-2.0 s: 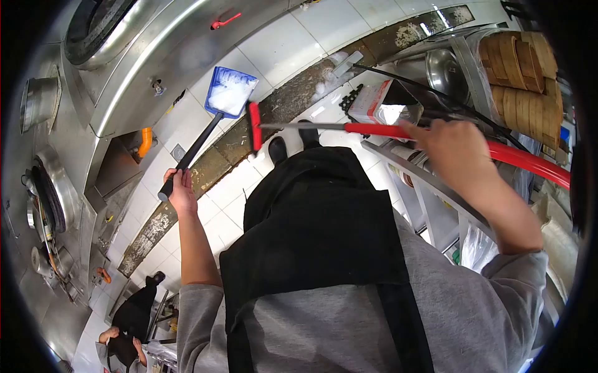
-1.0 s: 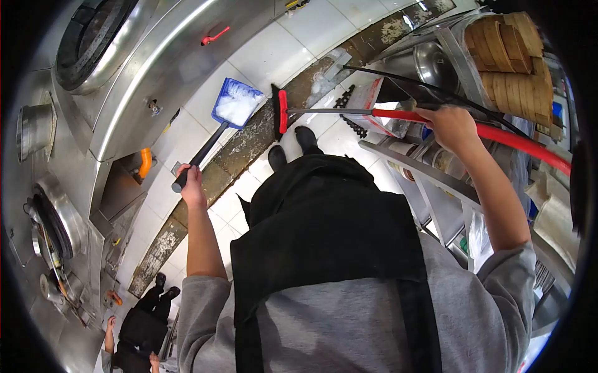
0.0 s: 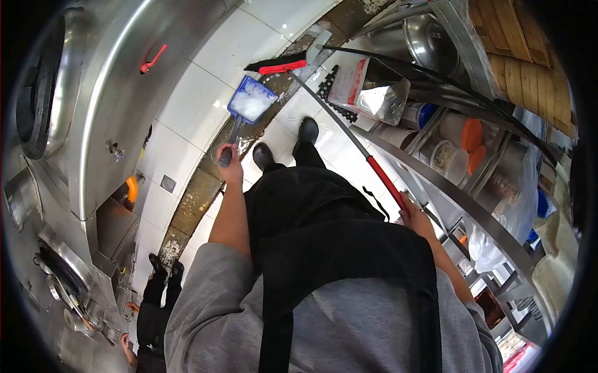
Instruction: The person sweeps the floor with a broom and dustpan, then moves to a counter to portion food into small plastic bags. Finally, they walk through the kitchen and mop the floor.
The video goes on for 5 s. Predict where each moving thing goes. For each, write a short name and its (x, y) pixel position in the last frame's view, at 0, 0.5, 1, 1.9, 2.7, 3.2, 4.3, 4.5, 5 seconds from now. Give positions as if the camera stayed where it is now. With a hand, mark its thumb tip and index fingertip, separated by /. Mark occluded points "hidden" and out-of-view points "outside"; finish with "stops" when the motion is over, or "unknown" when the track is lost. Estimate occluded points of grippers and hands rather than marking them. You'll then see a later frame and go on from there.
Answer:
red-handled broom: (370, 160) (375, 177) (392, 160) (382, 172) (389, 168) (376, 175) (334, 196) (333, 193) (372, 195)
blue long-handled dustpan: (249, 103) (264, 98) (275, 94) (277, 95) (263, 104) (234, 136) (223, 145) (224, 143) (260, 104)
left hand: (234, 143)/(232, 144) (269, 132)/(265, 131) (263, 135)/(260, 131) (281, 125)/(275, 120) (237, 158)/(235, 153) (220, 187)/(217, 181) (224, 191)/(220, 186) (221, 190)/(218, 186) (247, 147)/(244, 143)
right hand: (400, 209)/(403, 189) (415, 222)/(411, 202) (426, 210)/(425, 189) (414, 225)/(413, 198) (423, 220)/(422, 194) (414, 227)/(411, 201) (386, 239)/(378, 216) (387, 237)/(377, 214) (418, 249)/(411, 224)

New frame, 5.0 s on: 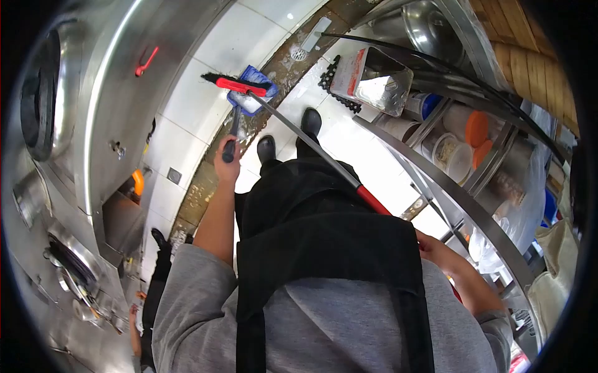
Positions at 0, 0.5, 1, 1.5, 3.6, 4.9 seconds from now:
red-handled broom: (361, 190) (384, 185) (387, 184) (375, 174) (369, 250) (404, 306)
blue long-handled dustpan: (249, 98) (307, 57) (293, 66) (287, 73) (271, 90) (414, 247)
left hand: (238, 141)/(235, 137) (290, 86)/(286, 82) (277, 91)/(275, 87) (286, 96)/(283, 92) (249, 112)/(246, 106) (415, 227)/(418, 225)
right hand: (407, 250)/(401, 222) (414, 243)/(411, 218) (414, 248)/(417, 219) (402, 236)/(402, 211) (374, 309)/(382, 289) (400, 323)/(399, 318)

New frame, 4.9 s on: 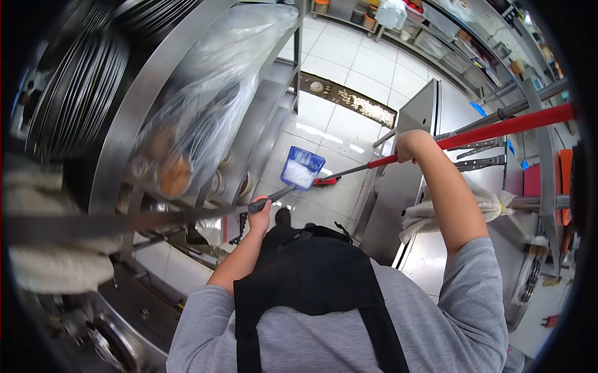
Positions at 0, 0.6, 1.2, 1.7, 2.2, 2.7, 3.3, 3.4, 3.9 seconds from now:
red-handled broom: (376, 163) (406, 80) (415, 54) (430, 54) (423, 39) (438, 11) outside hidden hidden
blue long-handled dustpan: (301, 171) (333, 92) (337, 41) (317, 14) outside outside (201, 3) (199, 4) outside
left hand: (270, 199)/(267, 195) (311, 93)/(309, 91) (326, 47)/(323, 45) (311, 19)/(309, 19) outside (222, 15)/(223, 15) (225, 19)/(226, 20) (229, 19)/(229, 21) (230, 15)/(230, 16)
right hand: (406, 159)/(402, 154) (430, 81)/(430, 81) (427, 52)/(429, 53) (445, 50)/(448, 53) (437, 33)/(437, 36) (414, 23)/(417, 27) (396, 5)/(399, 8) outside/(393, 1) (401, 7)/(403, 8)

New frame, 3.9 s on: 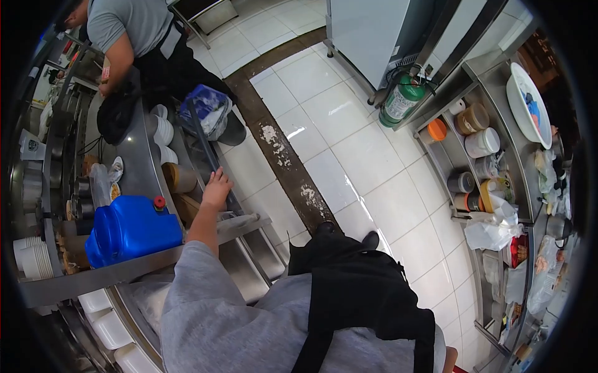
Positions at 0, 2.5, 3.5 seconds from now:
red-handled broom: hidden (486, 308) (235, 191)
blue long-handled dustpan: (201, 106) hidden (265, 199)
left hand: (227, 187)/(231, 184) (349, 206)/(357, 188) (232, 183)/(228, 183)
right hand: (437, 353)/(437, 355) (480, 310)/(501, 309) (405, 297)/(405, 289)

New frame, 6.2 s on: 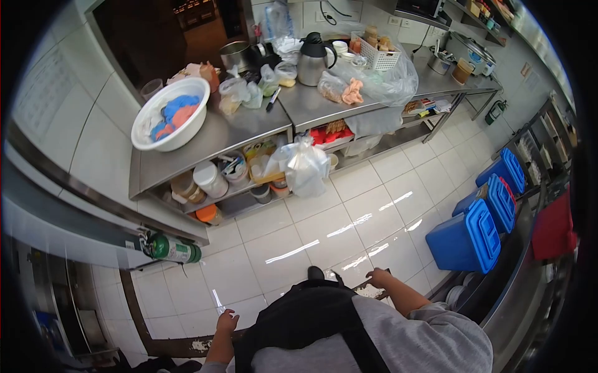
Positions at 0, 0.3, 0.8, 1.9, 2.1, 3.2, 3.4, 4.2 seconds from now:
clear plastic bag of brown food: (332, 89) (332, 89) (330, 83) (310, 78) (305, 81) (282, 87) (283, 90) (285, 101)
steel thermos jug with black top: (313, 61) (313, 61) (313, 61) (313, 61) (313, 61) (303, 32) (251, 47) (226, 87)
left hand: (239, 313)/(232, 309) (256, 272)/(251, 268) (286, 140)/(288, 137) (293, 76)/(293, 74) (288, 79)/(289, 75) (289, 92)/(270, 78) (290, 113)/(284, 105) (224, 65)/(226, 60)
right hand: (368, 281)/(366, 275) (369, 203)/(368, 195) (338, 80)/(339, 71) (323, 78)/(318, 72) (323, 79)/(318, 73) (323, 16)/(321, 17) (270, 28)/(270, 32) (313, 73)/(315, 62)

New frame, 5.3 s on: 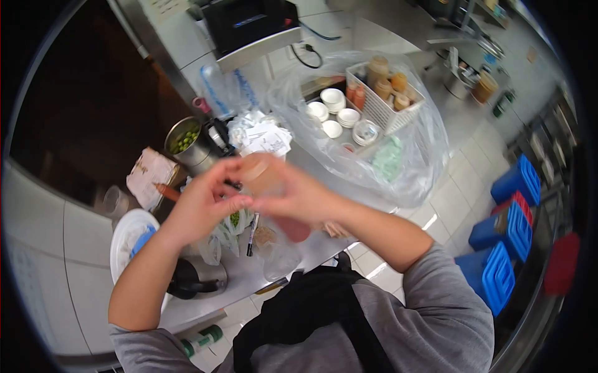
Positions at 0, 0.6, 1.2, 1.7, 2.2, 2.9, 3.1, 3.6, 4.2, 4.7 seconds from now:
clear plastic bag of brown food: (275, 250) (275, 250) (275, 250) (275, 250) (275, 250) (275, 250) (275, 250) (275, 250) (258, 238) (265, 240)
large squeeze bottle of red sauce: (276, 198) (358, 71) (357, 74) (357, 80) (357, 80) hidden hidden hidden hidden hidden
slim squeeze bottle of orange sauce: (169, 192) (169, 193) (182, 161) (362, 115) (360, 91) (356, 99) stops
clear plastic bag of orange-brown food: (193, 222) (193, 222) (193, 222) (193, 222) (193, 222) (193, 222) (189, 224) (186, 210) (278, 222) (279, 236)
left hand: (246, 203)/(240, 164) (162, 179)/(142, 182) (172, 154)/(166, 156) (345, 173)/(325, 145) (291, 247)/(286, 236) (270, 263)/(244, 244) (274, 274)/(250, 251) (257, 289)/(231, 266) (254, 250)/(251, 237) (289, 254)/(273, 234)
right hand: (255, 203)/(253, 155) (355, 63)/(356, 53) (357, 59)/(358, 53) (359, 126)/(353, 107) (361, 100)/(354, 85) (228, 214)/(226, 211) (196, 234)/(182, 227) (175, 216)/(172, 211) (277, 236)/(278, 229) (265, 255)/(257, 243)

